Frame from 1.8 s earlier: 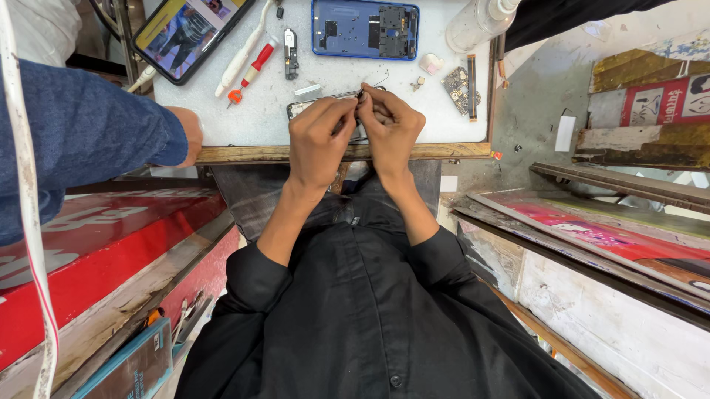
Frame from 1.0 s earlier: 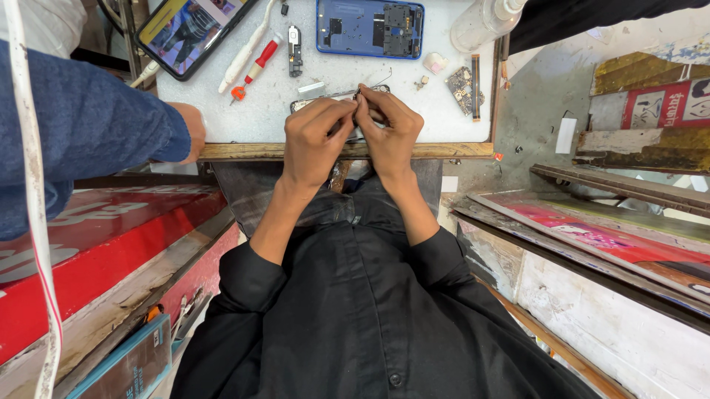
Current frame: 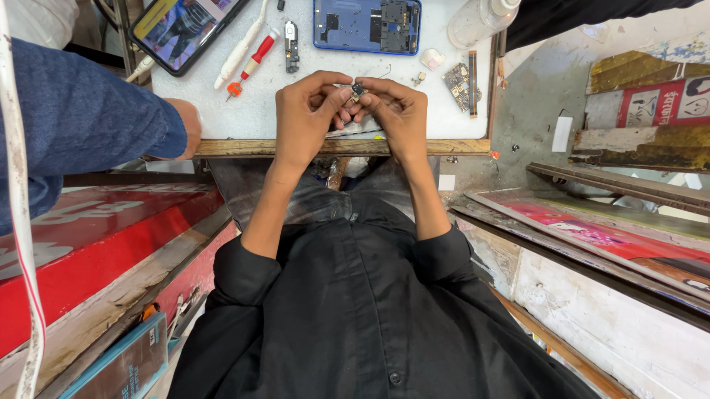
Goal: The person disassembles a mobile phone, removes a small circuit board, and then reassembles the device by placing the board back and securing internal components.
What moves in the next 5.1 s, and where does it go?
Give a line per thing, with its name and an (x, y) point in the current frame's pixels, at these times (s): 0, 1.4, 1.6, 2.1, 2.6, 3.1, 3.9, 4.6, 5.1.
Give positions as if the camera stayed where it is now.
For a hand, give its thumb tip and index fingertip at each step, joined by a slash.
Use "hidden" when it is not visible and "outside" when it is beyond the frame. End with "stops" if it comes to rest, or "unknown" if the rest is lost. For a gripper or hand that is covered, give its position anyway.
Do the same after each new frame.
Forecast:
small black circuit board: (355, 92) (355, 98) (351, 98) (346, 104) (343, 101) (346, 106) (350, 97) (367, 99) (365, 98)
left hand: (348, 91)/(353, 84) (352, 99)/(352, 90) (350, 95)/(350, 81) (342, 94)/(342, 92) (338, 90)/(338, 91) (298, 73)/(308, 83) (429, 160)/(436, 152) (367, 109)/(365, 87) (362, 104)/(360, 94)
right hand: (363, 97)/(359, 83) (362, 102)/(358, 89) (362, 99)/(358, 89) (357, 104)/(354, 94) (355, 104)/(353, 95) (357, 105)/(355, 99) (365, 94)/(361, 86) (378, 95)/(374, 94) (370, 97)/(370, 92)

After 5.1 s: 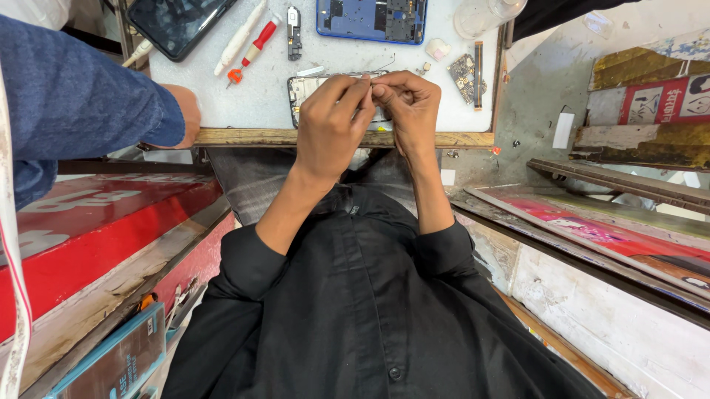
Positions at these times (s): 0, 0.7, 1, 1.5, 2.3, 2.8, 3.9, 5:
small black circuit board: (371, 86) (368, 85) (367, 85) (367, 86) hidden hidden (349, 72) (327, 100)
left hand: (368, 92)/(366, 81) (363, 92)/(362, 78) (362, 92)/(361, 78) (359, 94)/(363, 84) (353, 96)/(357, 82) (363, 106)/(359, 84) (344, 81)/(345, 58) (325, 114)/(323, 89)
right hand: (375, 86)/(375, 81) (375, 87)/(374, 80) (374, 88)/(373, 81) (375, 88)/(373, 82) (372, 85)/(366, 81) (370, 86)/(366, 81) (672, 152)/(689, 144) (643, 142)/(679, 125)

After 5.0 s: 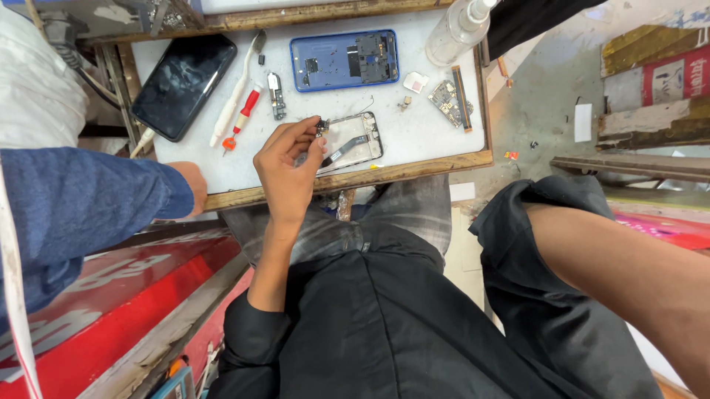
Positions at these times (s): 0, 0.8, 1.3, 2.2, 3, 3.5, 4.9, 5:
small black circuit board: (322, 127) (358, 105) (390, 151) (412, 188) (391, 156) (389, 145) (414, 151) (414, 151)
left hand: (322, 141)/(317, 117) (348, 119)/(346, 96) (374, 152)/(374, 123) (383, 199)/(378, 167) (370, 154)/(358, 125) (367, 146)/(355, 121) (391, 161)/(385, 136) (390, 163)/(386, 136)
right hand: (668, 135)/(708, 112) (424, 110)/(441, 69) (403, 154)/(408, 126) (425, 207)/(429, 172) (413, 166)/(410, 145) (401, 156)/(404, 138) (424, 167)/(425, 135) (420, 167)/(425, 136)

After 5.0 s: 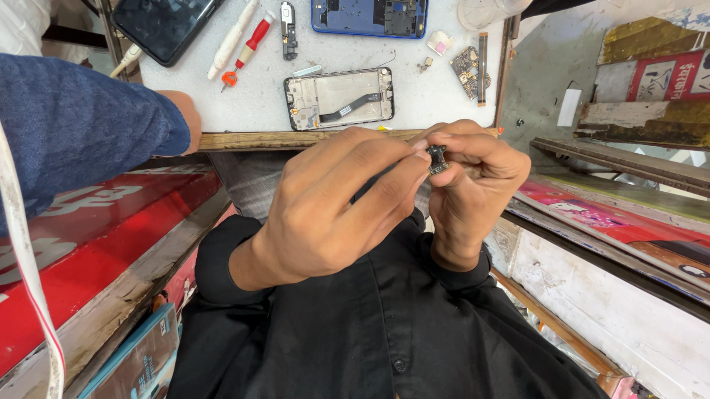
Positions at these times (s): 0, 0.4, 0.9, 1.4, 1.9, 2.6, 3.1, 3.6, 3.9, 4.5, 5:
small black circuit board: (436, 161) (433, 162) (425, 173) (429, 183) (450, 171) (445, 189) (411, 179) (415, 162) (405, 138) (420, 90) (425, 85)
left hand: (414, 174)/(421, 150) (419, 180)/(416, 153) (417, 175)/(411, 156) (402, 182)/(401, 169) (382, 177)/(385, 165) (333, 167)/(324, 165) (397, 196)/(384, 164) (394, 176)/(396, 158) (387, 151)/(378, 129) (324, 133)/(319, 76) (328, 132)/(315, 74)
right hand: (436, 176)/(441, 141) (431, 177)/(438, 143) (434, 191)/(425, 151) (458, 191)/(432, 164) (474, 182)/(449, 153) (474, 199)/(449, 169) (438, 185)/(434, 159) (419, 168)/(427, 151) (416, 140)/(430, 117) (438, 94)/(447, 77) (395, 107)/(401, 89)

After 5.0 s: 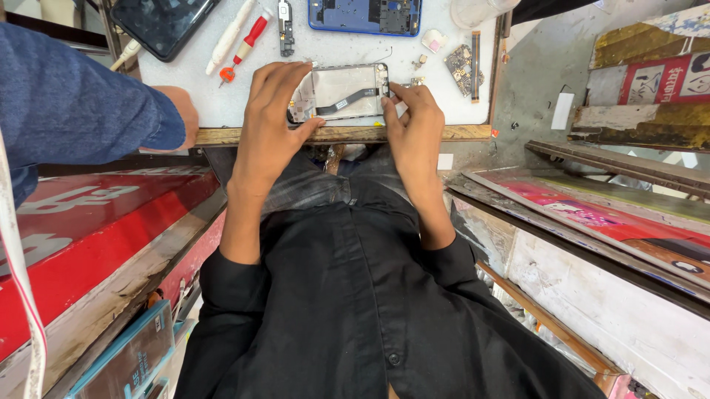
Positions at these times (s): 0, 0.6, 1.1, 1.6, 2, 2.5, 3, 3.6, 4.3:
phone display frame with flex cable: (337, 92) (388, 69) (384, 78) (351, 78) (348, 82) (353, 79) (353, 84) (363, 90) (374, 96)
small metal blade: (295, 55) (295, 55) (304, 45) (314, 35) outside (356, 8) (354, 16) (361, 18) hidden
black and silver speaker module: (285, 28) (285, 28) (274, 9) (279, 5) stops
left hand: (321, 125)/(308, 67) (281, 84)/(274, 63) (302, 59)/(290, 46) (314, 56)/(310, 43) (349, 35)/(350, 17) (346, 55)/(342, 44) (344, 54)/(341, 46) (347, 52)/(343, 43) (331, 51)/(341, 45)
right hand: (387, 101)/(393, 83) (436, 83)/(432, 64) (437, 80)/(431, 60) (403, 59)/(393, 49) (374, 65)/(372, 53) (374, 69)/(371, 57) (371, 72)/(368, 61) (389, 59)/(383, 58) (369, 45)/(375, 58)

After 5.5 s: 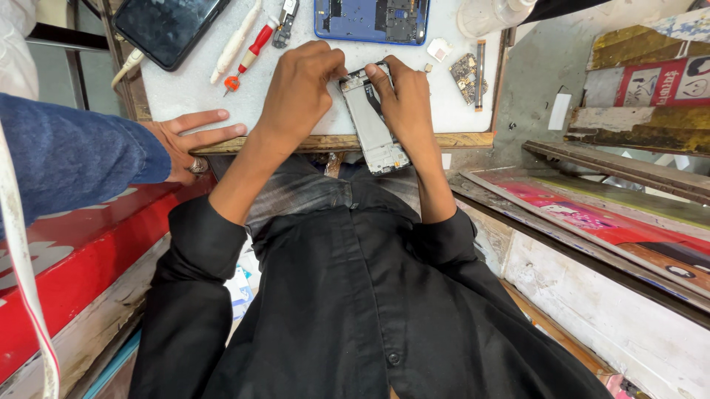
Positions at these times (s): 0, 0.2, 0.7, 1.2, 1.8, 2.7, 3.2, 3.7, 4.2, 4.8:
left hand: (322, 76)/(337, 69) (328, 71)/(340, 63) (317, 83)/(335, 80) (334, 72)/(344, 70) (323, 79)/(338, 76) (344, 74)/(343, 62) (337, 70)/(343, 63) (326, 73)/(337, 71) (328, 71)/(332, 62) (338, 91)/(343, 83)

